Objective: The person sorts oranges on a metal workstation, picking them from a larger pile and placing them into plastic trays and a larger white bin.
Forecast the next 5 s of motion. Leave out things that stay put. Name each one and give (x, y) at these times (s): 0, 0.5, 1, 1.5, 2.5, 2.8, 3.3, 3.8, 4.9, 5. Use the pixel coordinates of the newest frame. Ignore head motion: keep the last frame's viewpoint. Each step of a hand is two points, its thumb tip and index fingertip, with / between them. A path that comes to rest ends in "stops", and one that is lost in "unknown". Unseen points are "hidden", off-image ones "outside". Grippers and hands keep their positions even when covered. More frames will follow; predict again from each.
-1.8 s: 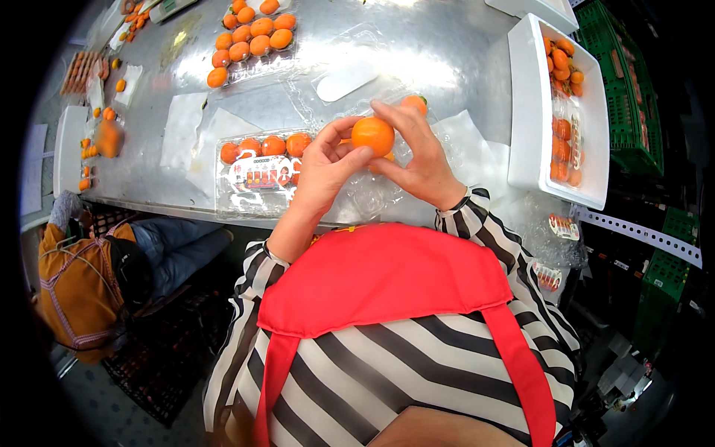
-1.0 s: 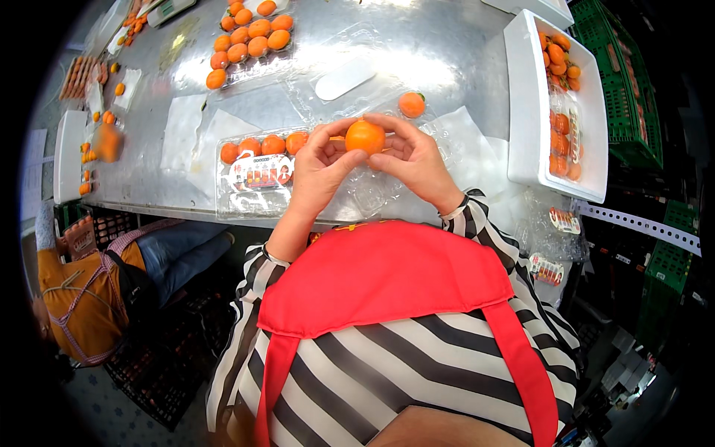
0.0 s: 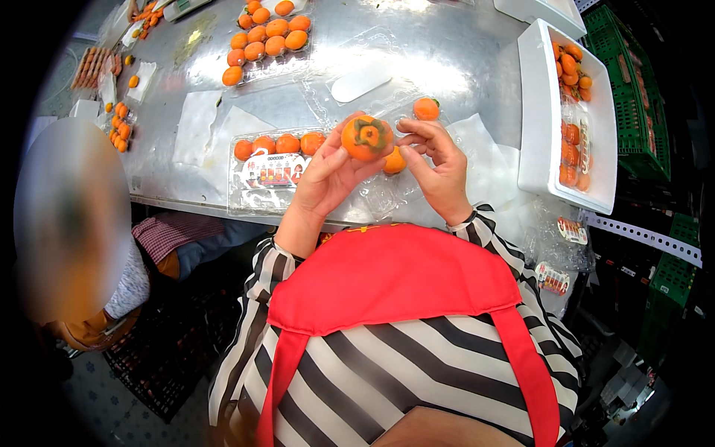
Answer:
orange persimmon: (365, 137) (328, 142) (218, 216) (218, 242) (217, 210) (260, 182) (284, 176) (286, 168) stops
left hand: (342, 142)/(363, 117) (298, 143)/(334, 131) (223, 218)/(220, 201) (222, 236)/(224, 215) (233, 204)/(227, 190) (288, 175)/(266, 159) (304, 171)/(281, 157) (278, 178)/(266, 163) (305, 110)/(296, 77) (308, 113)/(298, 80)
right hand: (406, 149)/(404, 123) (378, 162)/(376, 127) (318, 211)/(289, 173) (313, 217)/(281, 190) (285, 133)/(278, 117) (290, 137)/(281, 123) (291, 150)/(285, 132) (356, 144)/(349, 113) (385, 149)/(369, 123) (384, 148)/(367, 123)

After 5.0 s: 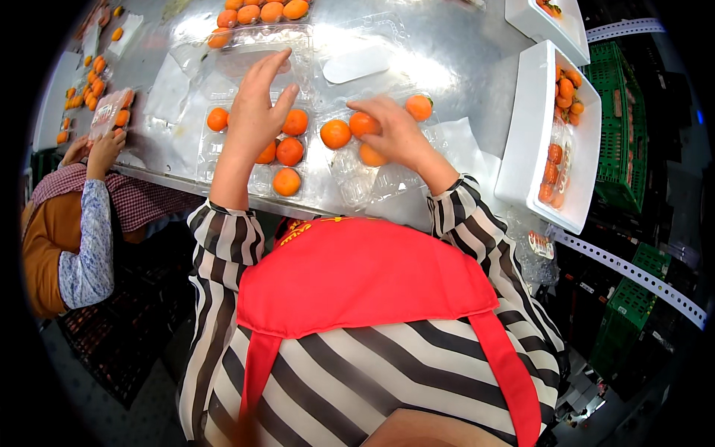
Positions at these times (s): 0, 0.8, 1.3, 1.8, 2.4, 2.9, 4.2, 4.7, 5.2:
orange persimmon: (364, 124) (355, 112) (317, 114) (297, 109) (273, 115) (269, 120) (235, 140) (218, 148) (227, 155)
clear labelled clamshell tray: (252, 148) (249, 144) (248, 150) (248, 150) (242, 154) (240, 158) (237, 156) (234, 158) (232, 161)
left hand: (292, 87)/(288, 49) (303, 108)/(291, 66) (300, 131)/(287, 82) (307, 126)/(285, 78) (242, 111)/(276, 101) (246, 117)/(285, 102) (246, 154)/(235, 113) (224, 161)/(223, 122) (229, 163)/(240, 130)
right hand: (366, 135)/(352, 106) (355, 125)/(350, 78) (313, 127)/(319, 75) (305, 110)/(309, 73) (314, 91)/(309, 65) (305, 103)/(303, 69) (308, 104)/(307, 70) (308, 104)/(308, 70) (304, 109)/(305, 73)

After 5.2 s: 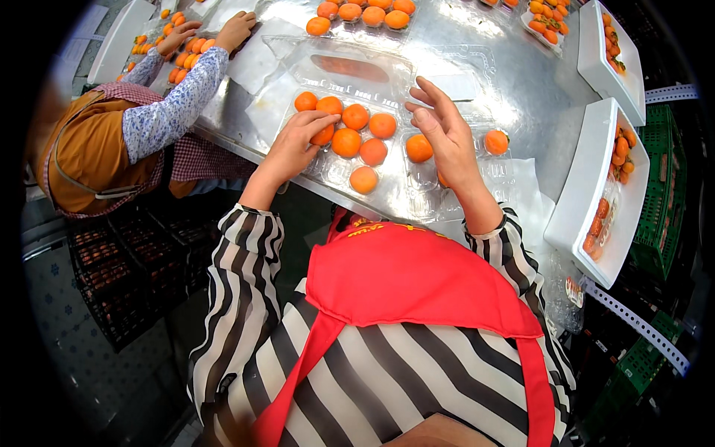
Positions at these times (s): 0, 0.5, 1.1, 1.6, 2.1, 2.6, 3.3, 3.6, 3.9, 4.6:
orange persimmon: (419, 148) (419, 148) (419, 148) (419, 148) (419, 148) (419, 148) (419, 148) (419, 148) (420, 144) (412, 134)
left hand: (316, 142)/(338, 115) (316, 143)/(312, 111) (331, 137)/(323, 114) (320, 137)/(321, 114) (297, 91)/(297, 60) (325, 80)/(324, 51) (343, 84)/(344, 55) (344, 73)/(349, 43) (351, 83)/(357, 55) (349, 88)/(355, 55)
right hand: (420, 110)/(419, 81) (422, 109)/(424, 80) (426, 106)/(427, 77) (427, 104)/(426, 79) (444, 110)/(442, 87) (470, 161)/(477, 135) (459, 184)/(448, 151) (446, 170)/(444, 133) (422, 156)/(412, 124) (412, 155)/(416, 110)

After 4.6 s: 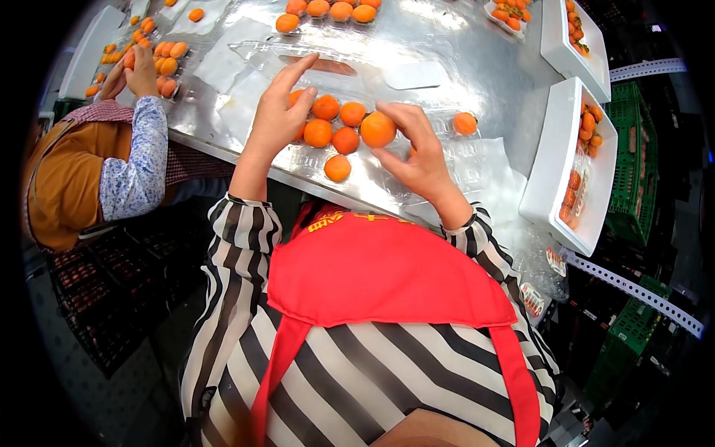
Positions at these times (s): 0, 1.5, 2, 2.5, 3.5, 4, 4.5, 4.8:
orange persimmon: (378, 130) (579, 189) (592, 181) (593, 186) (577, 195) hidden hidden hidden
clear labelled clamshell tray: (306, 127) (294, 127) (285, 127) (276, 128) (276, 128) (296, 130) (308, 129) (306, 131)
left hand: (312, 89)/(317, 55) (263, 68)/(262, 48) (259, 71)/(260, 55) (252, 71)/(252, 60) (256, 72)/(253, 62) (271, 69)/(270, 60) stops
right hand: (378, 150)/(379, 105) (588, 196)/(581, 184) (591, 180)/(599, 176) (590, 185)/(599, 177) (581, 192)/(587, 181) (516, 147)/(519, 124) (470, 129)/(457, 110) (474, 130)/(478, 100)

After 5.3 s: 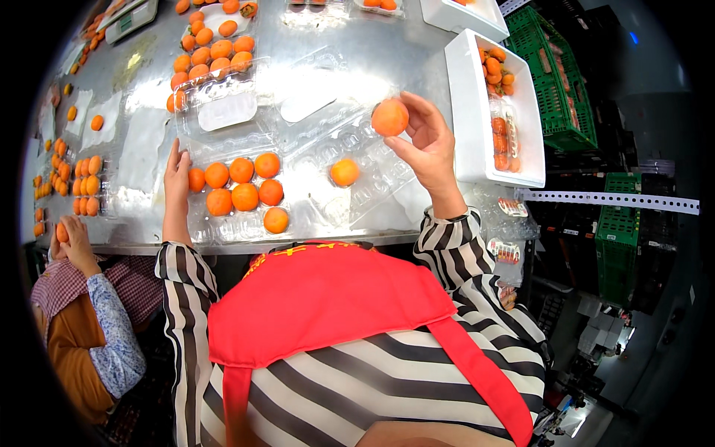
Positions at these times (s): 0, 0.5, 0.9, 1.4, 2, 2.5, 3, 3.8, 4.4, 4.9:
orange persimmon: (390, 117) (420, 120) (506, 122) (493, 115) (530, 128) (509, 114) (504, 116) hidden hidden hidden
yellow-orange persimmon: (344, 172) (344, 172) (344, 172) (344, 172) (344, 172) (344, 172) (344, 172) (344, 172) (342, 164) (368, 143)
clear labelled clamshell tray: (234, 193) (231, 194) (219, 198) (218, 196) (214, 200) (209, 209) (208, 213) (224, 199) (235, 190) (236, 187)
clear labelled clamshell tray: (505, 139) (505, 139) (505, 139) (506, 138) (501, 140) (489, 144) (487, 146) (501, 138) stops
left hand: (185, 153)/(178, 140) (183, 155)/(176, 141) (179, 156)/(172, 143) (175, 158)/(168, 145) (174, 158)/(168, 146) (163, 162)/(162, 155) (160, 163)/(161, 157) (175, 152)/(173, 146) (185, 146)/(180, 138) (187, 145)/(180, 137)
right hand: (386, 140)/(399, 95) (410, 139)/(431, 99) (517, 132)/(509, 120) (502, 111)/(494, 107) (524, 128)/(534, 121) (507, 119)/(509, 107) (503, 123)/(503, 108) (380, 164)/(375, 141) (351, 176)/(332, 147) (381, 146)/(375, 120)

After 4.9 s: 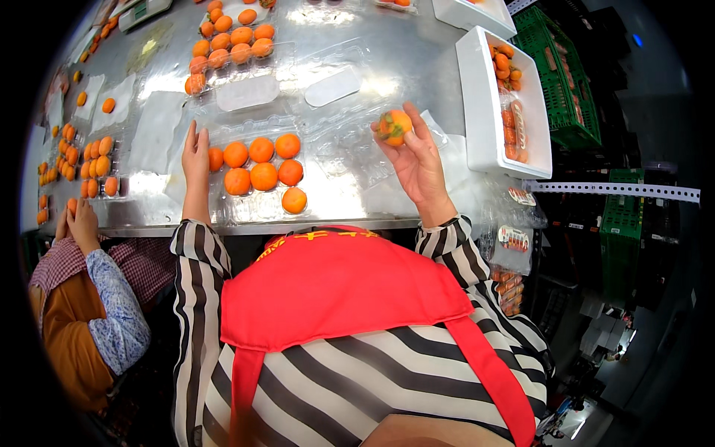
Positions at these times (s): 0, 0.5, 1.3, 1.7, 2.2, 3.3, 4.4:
yellow-orange persimmon: (394, 127) (399, 125) (388, 130) (342, 136) (254, 182) (217, 188) (217, 188)
clear labelled clamshell tray: (252, 173) (255, 171) (261, 172) (265, 172) (266, 174) (267, 170) (257, 170)
clear plastic clamshell tray: (366, 148) (366, 148) (366, 148) (366, 148) (366, 148) (366, 148) (358, 77)
left hand: (204, 129)/(195, 122) (206, 129)/(195, 121) (211, 130)/(201, 120) (212, 132)/(202, 120) (211, 131)/(207, 118) (209, 129)/(210, 116) (200, 130)/(210, 131)
right hand: (409, 129)/(400, 106) (424, 122)/(387, 119) (398, 122)/(372, 103) (362, 137)/(338, 109) (262, 200)/(246, 160) (244, 191)/(225, 168) (390, 102)/(401, 99)

